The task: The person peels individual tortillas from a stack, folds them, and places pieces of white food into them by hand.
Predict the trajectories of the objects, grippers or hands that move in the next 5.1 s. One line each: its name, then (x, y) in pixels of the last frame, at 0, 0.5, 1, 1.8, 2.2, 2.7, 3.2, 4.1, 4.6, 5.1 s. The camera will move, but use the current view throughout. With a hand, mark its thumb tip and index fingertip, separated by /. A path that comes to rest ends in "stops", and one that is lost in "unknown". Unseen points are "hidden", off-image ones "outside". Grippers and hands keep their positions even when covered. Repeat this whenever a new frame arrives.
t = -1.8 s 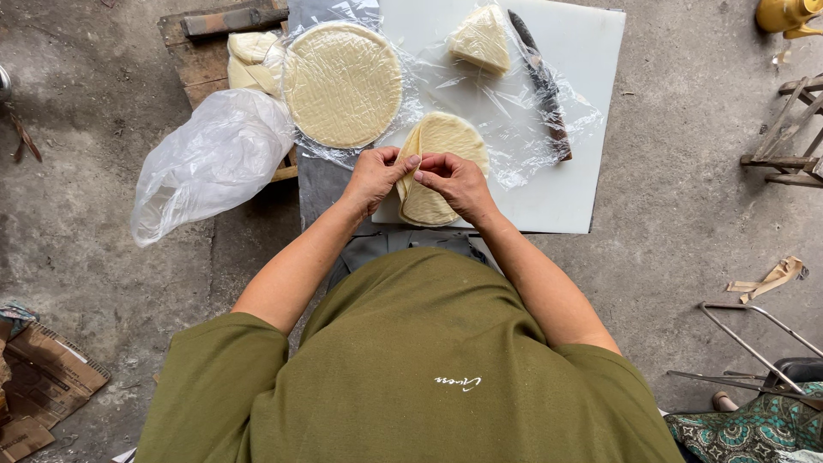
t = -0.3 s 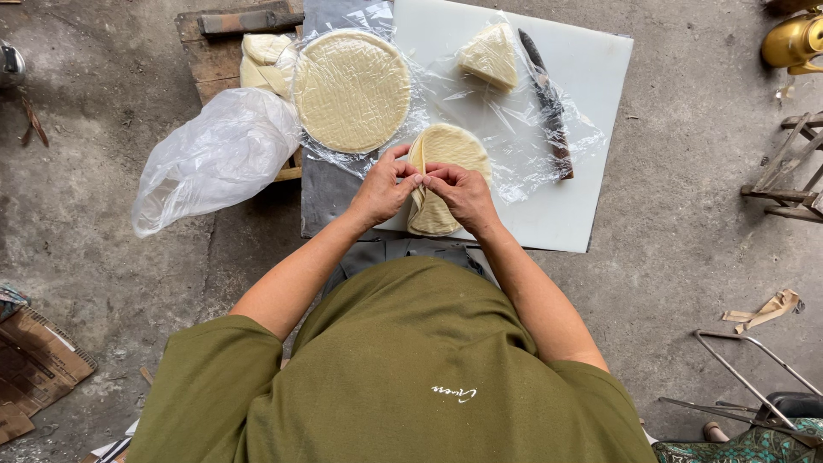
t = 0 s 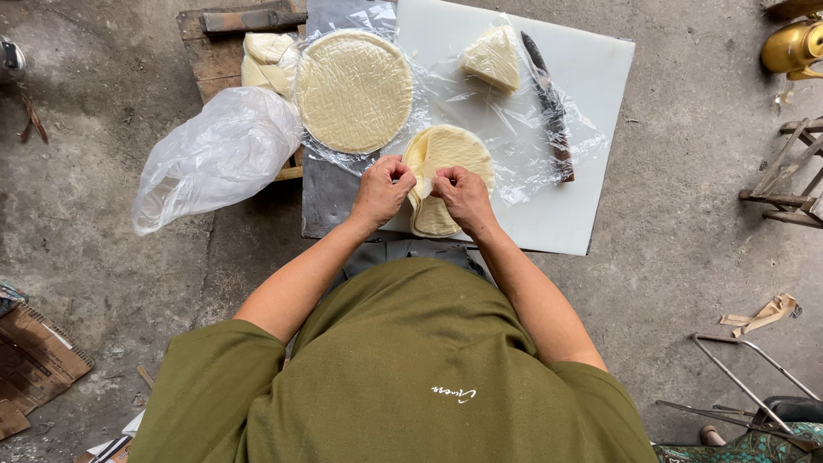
stack of thin round tortillas: (447, 177) (444, 178) (445, 180) (441, 186) (434, 183) (441, 189) (461, 174) (442, 174) (369, 135) (358, 144)
single thin pale tortilla: hidden hidden hidden hidden (443, 197) (458, 201) (491, 162) (497, 164) (590, 170) (487, 140)
left hand: (413, 176)/(407, 179) (413, 162)/(401, 165) (420, 168)/(408, 168) (432, 167)/(421, 153) (430, 162)/(428, 154) (453, 168)/(460, 158) (472, 178)/(470, 160) (421, 150)/(432, 144) (332, 122)/(345, 103) (312, 132)/(324, 112)
right hand: (434, 178)/(432, 179) (434, 182)/(435, 183) (439, 168)/(438, 167) (443, 173)/(449, 161) (465, 166)/(460, 167) (478, 158)/(477, 158) (476, 171)/(487, 164) (545, 143)/(540, 143) (639, 148)/(628, 156) (463, 176)/(466, 171)

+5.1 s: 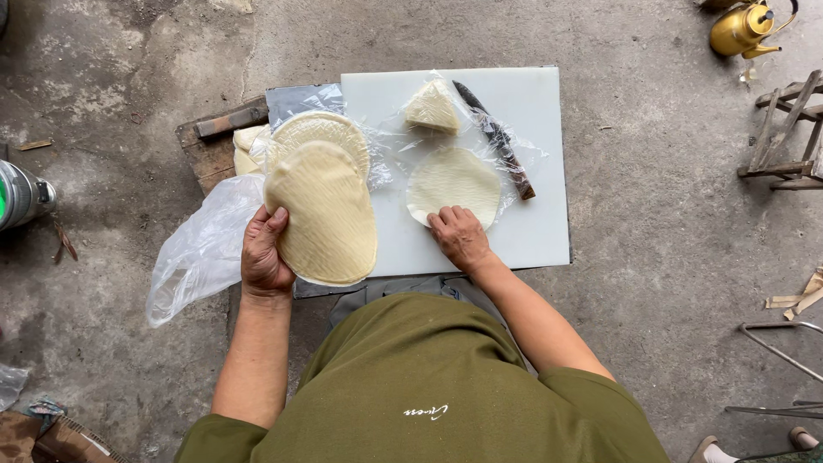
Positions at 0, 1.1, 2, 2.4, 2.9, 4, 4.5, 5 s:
stack of thin round tortillas: (321, 213) (357, 239) (367, 251) (348, 204) (357, 217) (390, 210) (394, 213) (404, 200)
single thin pale tortilla: (454, 189) (443, 184) (447, 155) (450, 117) (450, 133) hidden hidden hidden
left hand: (279, 211)/(288, 193) (323, 232)/(334, 215) (336, 241)/(344, 224) (308, 210)/(311, 195) (320, 218)/(327, 197) (355, 194)/(365, 179) (362, 195)/(372, 180) (370, 180)/(380, 164)
right hand: (432, 224)/(434, 220) (440, 137)/(438, 77) (440, 163)/(441, 123) (459, 162)/(470, 131) (474, 111)/(478, 98) unknown

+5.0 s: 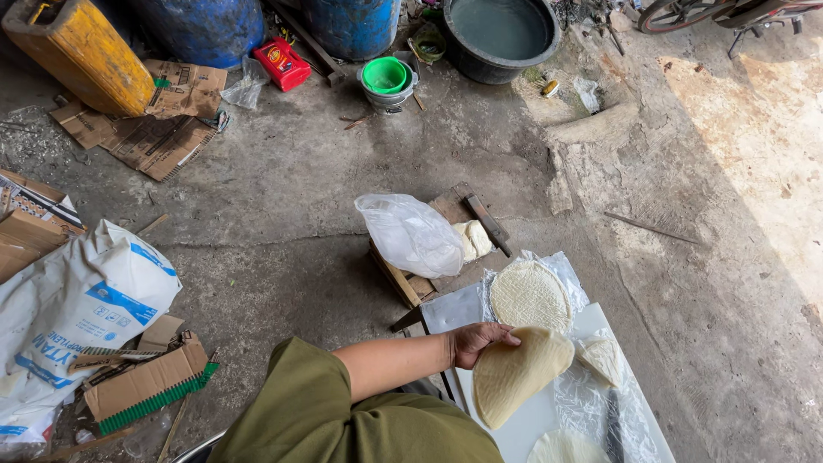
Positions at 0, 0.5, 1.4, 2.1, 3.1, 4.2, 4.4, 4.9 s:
stack of thin round tortillas: (519, 373) (530, 331) (516, 322) (510, 322) (510, 322) (522, 331) stops
single thin pale tortilla: hidden (598, 462) (549, 452) (551, 442) (533, 449) (542, 455) stops
clear plastic sheet: (594, 396) (594, 396) (594, 396) (606, 360) (603, 381) stops
wedge-shaped pile of white food: (599, 359) (599, 359) (599, 359) (585, 329) (591, 340) stops
knife with wooden handle: (613, 435) (613, 435) (587, 423) (605, 431) (619, 447) stops
left hand: (516, 338)/(529, 342) (498, 301)/(509, 303) (519, 356)/(539, 359) (559, 390)/(582, 375) (533, 418)/(536, 405) (488, 309)/(487, 299) (491, 312)/(490, 304) (503, 303)/(500, 304)

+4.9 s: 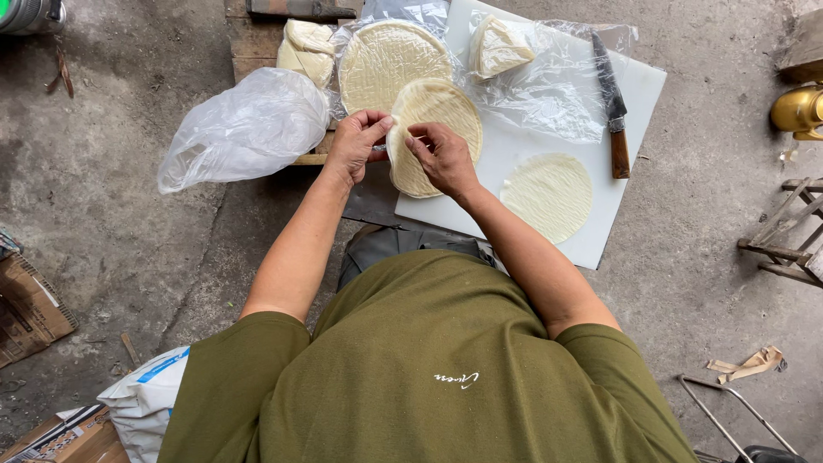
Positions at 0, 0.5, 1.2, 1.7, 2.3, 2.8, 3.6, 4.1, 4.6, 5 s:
stack of thin round tortillas: (436, 135) (443, 138) (448, 138) (447, 141) (449, 145) (450, 150) (458, 137) (479, 135) (490, 138) (480, 141)
single thin pale tortilla: hidden hidden hidden hidden hidden hidden (465, 143) (508, 146) (556, 163) (578, 196)
left hand: (390, 118)/(390, 117) (412, 134)/(413, 137) (412, 136)/(412, 142) (419, 134)/(407, 134) (418, 139)/(413, 141) (431, 131)/(421, 133) (456, 122)/(457, 121) (450, 138)/(456, 130) (437, 144)/(454, 106) (404, 139)/(421, 97)
right hand: (408, 140)/(410, 132) (421, 129)/(420, 131) (416, 145)/(420, 133) (422, 143)/(421, 140) (434, 128)/(430, 132) (433, 129)/(437, 131) (472, 128)/(476, 125) (525, 137)/(513, 128) (610, 170)/(597, 168) (662, 208)/(647, 203)

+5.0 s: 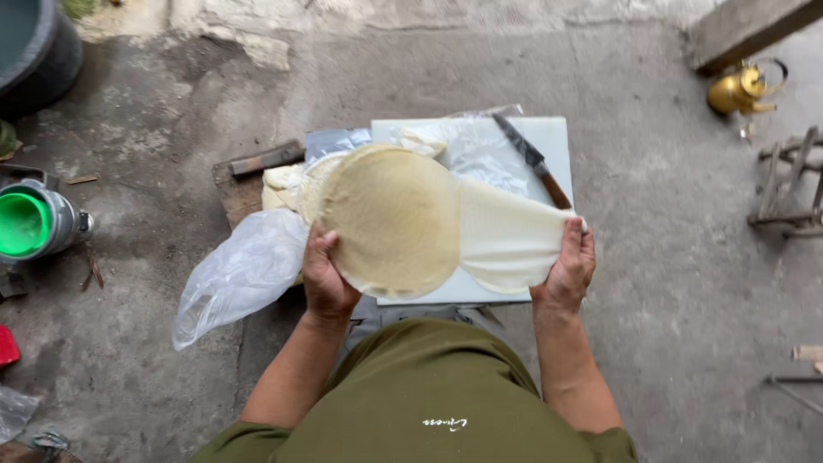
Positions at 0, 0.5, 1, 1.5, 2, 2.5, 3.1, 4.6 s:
stack of thin round tortillas: (390, 221) (337, 228) (344, 237) (358, 240) (400, 241) (407, 241) (409, 240) (402, 246)
single thin pale tortilla: (512, 237) (541, 233) (496, 243) (493, 244) (498, 258) stops
left hand: (331, 238)/(339, 203) (290, 237)/(299, 204) (303, 244)/(311, 212) (318, 244)/(325, 214) (360, 236)/(373, 220) (363, 243)/(384, 236) (378, 247)/(393, 233) (396, 256)/(393, 241)
right hand: (578, 225)/(567, 225) (512, 226)/(516, 228) (468, 255)/(470, 245) (447, 263)/(460, 244) (440, 251)/(442, 232) (408, 269)/(412, 256) (389, 270)/(390, 263) (401, 260)/(406, 258)

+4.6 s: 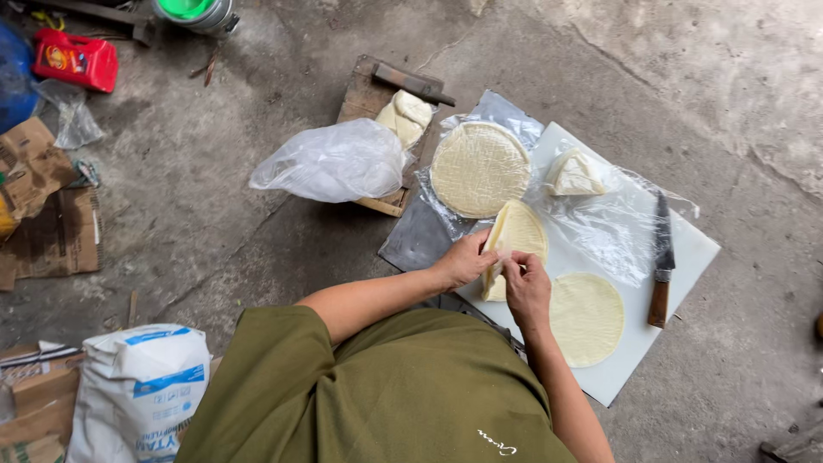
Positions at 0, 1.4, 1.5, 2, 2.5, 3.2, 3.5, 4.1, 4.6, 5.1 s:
stack of thin round tortillas: (514, 247) (518, 257) (517, 258) (517, 261) (511, 263) (522, 266) (520, 255) (537, 257) (526, 233) (502, 225)
single thin pale tortilla: hidden hidden hidden hidden (494, 272) (525, 271) (532, 263) (570, 267) (593, 323) (579, 312)
left hand: (502, 251)/(506, 236) (505, 252)/(506, 244) (509, 250)/(505, 246) (511, 248)/(507, 241) (512, 237)/(500, 239) (522, 248)/(509, 246) (520, 240)/(507, 245) (522, 235)/(531, 235) (489, 200)/(502, 192) (473, 195)/(486, 188)
right hand: (506, 258)/(509, 259) (514, 245)/(514, 247) (511, 246)/(511, 247) (514, 249)/(516, 249) (514, 251)/(514, 253) (529, 253)/(530, 251) (548, 255)/(546, 251) (594, 268)/(586, 268) (674, 335)/(663, 331) (564, 295)/(571, 296)

